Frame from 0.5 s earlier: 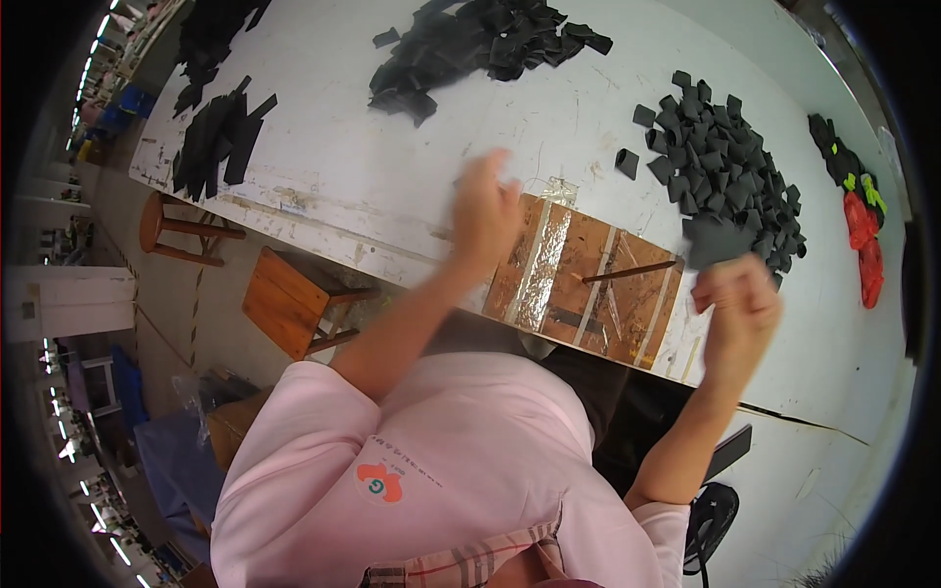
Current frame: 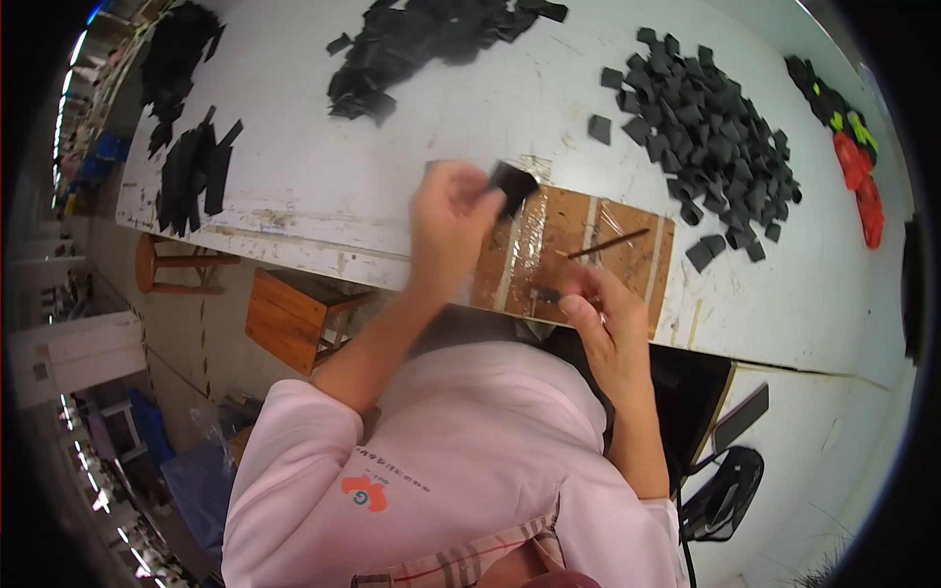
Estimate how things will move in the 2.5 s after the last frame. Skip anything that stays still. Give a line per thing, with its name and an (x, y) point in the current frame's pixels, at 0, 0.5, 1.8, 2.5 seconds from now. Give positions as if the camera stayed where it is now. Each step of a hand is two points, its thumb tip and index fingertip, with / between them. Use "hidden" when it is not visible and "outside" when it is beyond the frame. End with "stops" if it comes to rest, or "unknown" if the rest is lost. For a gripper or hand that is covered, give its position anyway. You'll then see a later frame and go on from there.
dark gray fabric sleeve: (512, 187) (615, 311) (608, 269) (627, 243)
left hand: (495, 198)/(483, 178) (594, 292)/(602, 288) (572, 239)/(592, 225) (608, 228)/(626, 186)
right hand: (564, 299)/(574, 282) (629, 295)/(618, 289) (640, 253)/(623, 274) (611, 271)/(647, 235)

